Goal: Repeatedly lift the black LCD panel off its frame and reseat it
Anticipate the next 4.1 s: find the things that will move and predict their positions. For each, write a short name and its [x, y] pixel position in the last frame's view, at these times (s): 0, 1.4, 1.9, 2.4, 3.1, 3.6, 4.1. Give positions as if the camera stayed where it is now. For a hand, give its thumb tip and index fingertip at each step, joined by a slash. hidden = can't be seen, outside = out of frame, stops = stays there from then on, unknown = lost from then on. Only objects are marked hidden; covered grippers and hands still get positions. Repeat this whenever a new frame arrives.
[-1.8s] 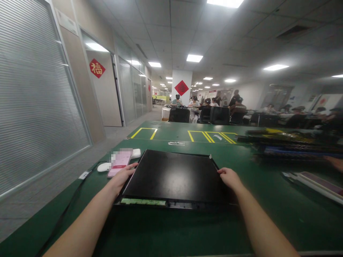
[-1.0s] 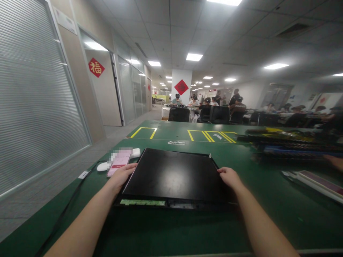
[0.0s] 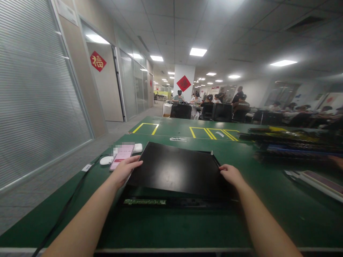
black LCD panel: [180, 168] [192, 160] [226, 153] [234, 156] stops
left hand: [145, 162]/[144, 157] [144, 157]/[145, 154] [150, 175]/[150, 165] [150, 178]/[150, 168] stops

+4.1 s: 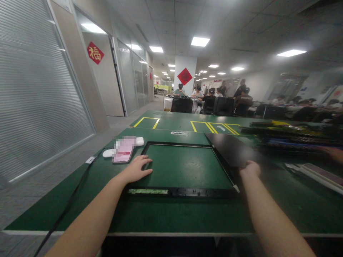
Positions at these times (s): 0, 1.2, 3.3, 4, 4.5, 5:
left hand: [153, 170]/[152, 162] [153, 170]/[153, 161] [120, 147]/[119, 143] [117, 153]/[117, 147] [119, 154]/[117, 149] [120, 156]/[119, 149]

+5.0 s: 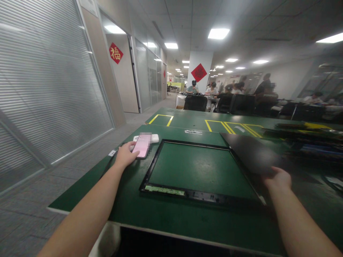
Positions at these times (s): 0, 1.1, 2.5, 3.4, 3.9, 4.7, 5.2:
black LCD panel: [255, 155] [255, 155] [227, 144] [194, 153] [194, 152] [196, 156] [195, 156]
left hand: [137, 151]/[136, 144] [172, 161]/[174, 158] [159, 142]/[164, 147] [152, 144]/[154, 138] [153, 146]/[155, 139] [157, 153]/[159, 145] [156, 155]/[161, 145]
right hand: [268, 168]/[274, 167] [269, 168]/[274, 166] [274, 157]/[272, 150] unknown

